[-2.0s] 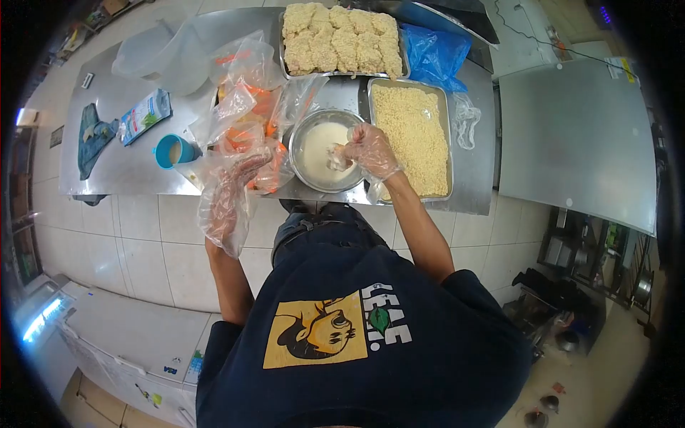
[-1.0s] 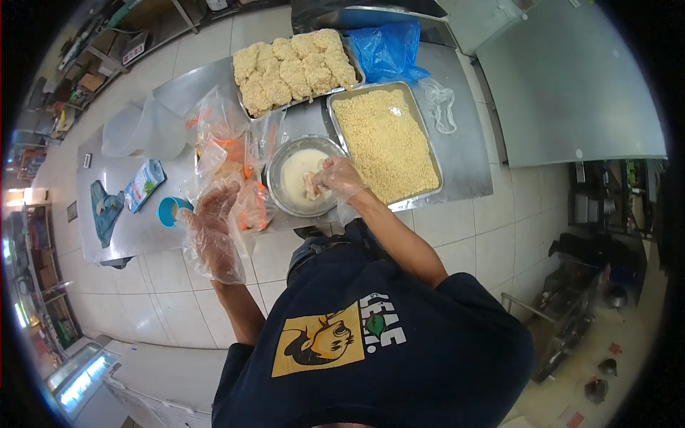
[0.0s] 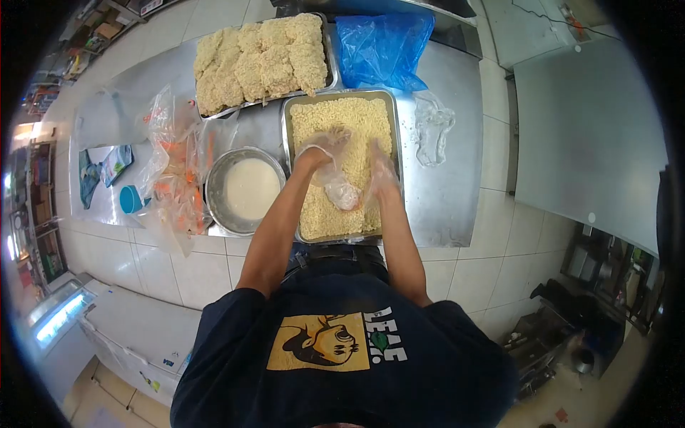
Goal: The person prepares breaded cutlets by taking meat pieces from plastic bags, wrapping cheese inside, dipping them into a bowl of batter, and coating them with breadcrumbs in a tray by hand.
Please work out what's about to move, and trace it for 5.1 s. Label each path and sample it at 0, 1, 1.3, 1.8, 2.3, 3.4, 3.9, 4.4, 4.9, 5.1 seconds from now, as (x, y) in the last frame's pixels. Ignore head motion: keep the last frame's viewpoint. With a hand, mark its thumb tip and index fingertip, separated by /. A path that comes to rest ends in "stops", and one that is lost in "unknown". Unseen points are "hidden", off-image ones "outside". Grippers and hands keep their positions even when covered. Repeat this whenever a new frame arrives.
battered cutlet with crumb coating: (342, 194) hidden hidden hidden hidden hidden hidden hidden (358, 176) (350, 146)
left hand: (346, 139)/(338, 134) (352, 133)/(339, 125) (348, 132)/(339, 129) (319, 153)/(329, 128) (332, 121)/(317, 109) (334, 167)/(332, 163) (340, 202)/(335, 193) (332, 189)/(305, 172) (333, 173)/(318, 153) (323, 164)/(308, 145)
right hand: (375, 142)/(374, 153) (356, 129)/(361, 137) (357, 138)/(351, 141) (312, 194)/(331, 161) (339, 143)/(350, 122) (335, 170)/(332, 145) (325, 176)/(324, 146) (344, 142)/(364, 142) (346, 158)/(348, 153) (344, 163)/(351, 147)

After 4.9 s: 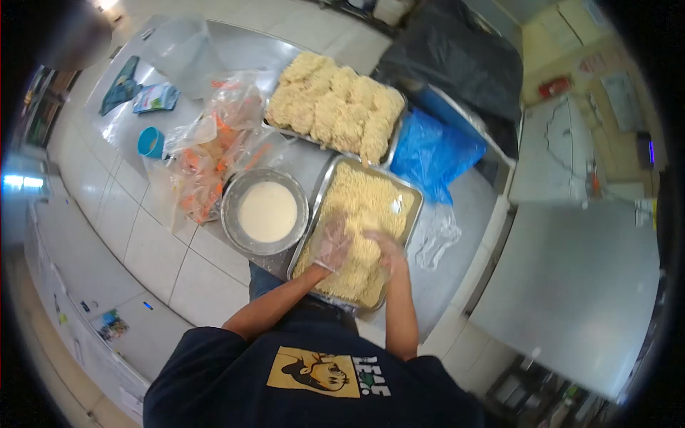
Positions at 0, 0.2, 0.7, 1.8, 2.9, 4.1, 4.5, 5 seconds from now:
battered cutlet with crumb coating: (364, 250) (374, 225) hidden hidden hidden hidden (373, 232) (367, 247)
left hand: (349, 239)/(345, 216) (349, 229)/(345, 206) (379, 204)/(368, 196) (335, 250)/(339, 228) (344, 254)/(341, 216) (360, 209)/(349, 188) (355, 212)/(353, 193) (373, 196)/(370, 186)
right hand: (366, 232)/(366, 228) (366, 237)/(376, 226) (379, 204)/(381, 208) (360, 229)/(379, 217) (354, 218)/(383, 207) (385, 212)/(391, 207) (367, 227)/(365, 225) (385, 192)/(391, 200)

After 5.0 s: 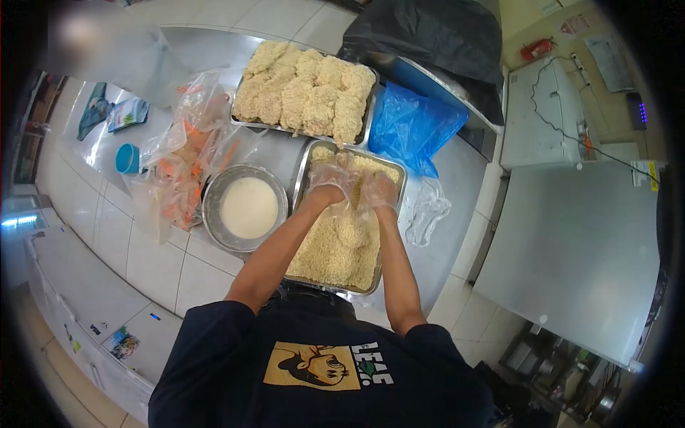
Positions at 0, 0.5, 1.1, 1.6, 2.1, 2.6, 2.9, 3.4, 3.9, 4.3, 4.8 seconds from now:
left hand: (352, 178)/(349, 168) (351, 188)/(348, 173) (330, 192)/(337, 180) (322, 202)/(323, 187) (334, 198)/(324, 182) (335, 185)/(334, 176) (350, 178)/(343, 177) (341, 185)/(342, 174) (330, 190)/(338, 176) (321, 189)/(322, 180) (343, 201)/(337, 198)
right hand: (364, 172)/(373, 179) (362, 189)/(362, 187) (332, 200)/(356, 181) (323, 189)/(335, 161) (359, 192)/(368, 199) (347, 226)/(357, 213) (361, 176)/(373, 177) (350, 193)/(352, 188) (331, 205)/(352, 183) (319, 188)/(331, 159) (346, 203)/(363, 195)

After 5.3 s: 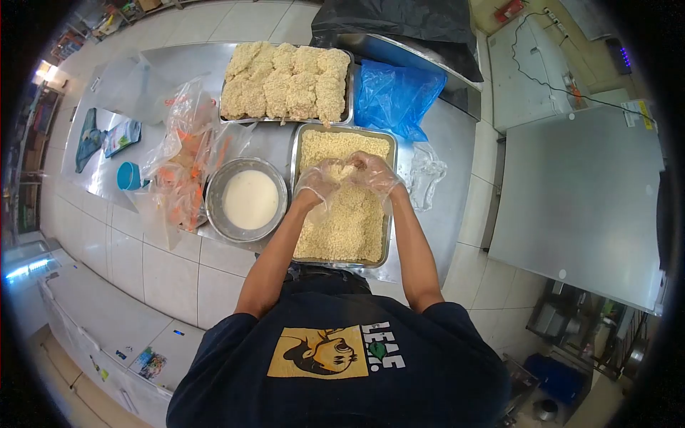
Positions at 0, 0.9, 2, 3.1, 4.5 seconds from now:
battered cutlet with crumb coating: (341, 172) (356, 173) (359, 165) (285, 91) hidden
left hand: (339, 186)/(336, 163) (330, 202)/(329, 186) (332, 210)/(332, 194) (277, 261)/(279, 252) (164, 210)/(156, 196)
right hand: (350, 183)/(351, 165) (363, 175)/(363, 159) (365, 158)/(368, 145) (298, 80)/(298, 76) (193, 132)/(197, 129)

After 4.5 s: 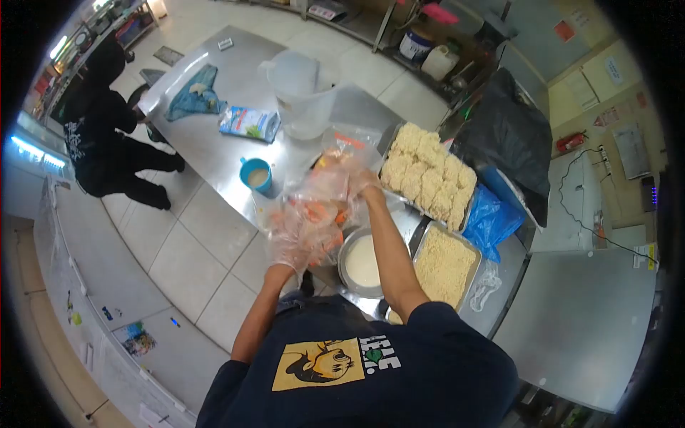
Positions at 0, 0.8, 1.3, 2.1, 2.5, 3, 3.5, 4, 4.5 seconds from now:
raw meat piece with yellow cheese: hidden hidden hidden (370, 186) (394, 168) (397, 167) (407, 175) (395, 171) (425, 185)
clear plastic bag with orange print: (318, 209) (316, 207) (316, 203) (326, 211) (339, 247) stops
left hand: (309, 240)/(303, 222) (306, 243)/(303, 228) (315, 239)/(312, 223) (316, 229)/(319, 207) (392, 183)/(387, 164) (396, 165)/(386, 157) (397, 163)/(385, 157) (394, 157)/(364, 139) (427, 183)/(423, 155)
right hand: (348, 178)/(349, 176) (330, 195)/(339, 187) (329, 194)/(336, 188) (374, 177)/(372, 176) (401, 184)/(400, 159) (397, 186)/(412, 157) (427, 184)/(429, 169) (435, 194)/(436, 181) (423, 209)/(427, 197)

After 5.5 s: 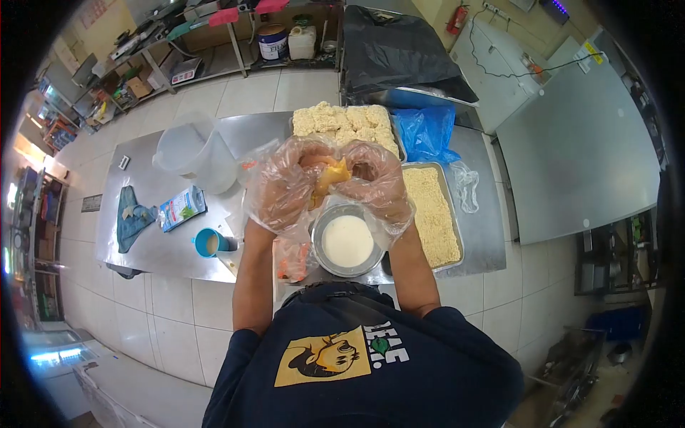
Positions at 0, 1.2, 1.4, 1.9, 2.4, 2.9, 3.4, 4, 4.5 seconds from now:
raw meat piece with yellow cheese: (330, 175) (309, 166) (307, 168) (308, 170) (310, 174) (316, 182) (315, 205) (326, 221) (331, 242)
left hand: (325, 170)/(325, 152) (313, 168)/(305, 151) (308, 168)/(302, 151) (309, 167)/(301, 157) (310, 175)/(302, 159) (314, 199)/(289, 170) (314, 213)/(296, 185) (324, 224)/(323, 208) (284, 265)/(282, 255)
right hand: (334, 189)/(340, 167) (314, 152)/(311, 140) (317, 151)/(315, 140) (331, 155)/(330, 150) (327, 165)/(327, 154) (344, 178)/(340, 166) (344, 195)/(343, 180) (348, 211)/(346, 203) (338, 240)/(337, 237)

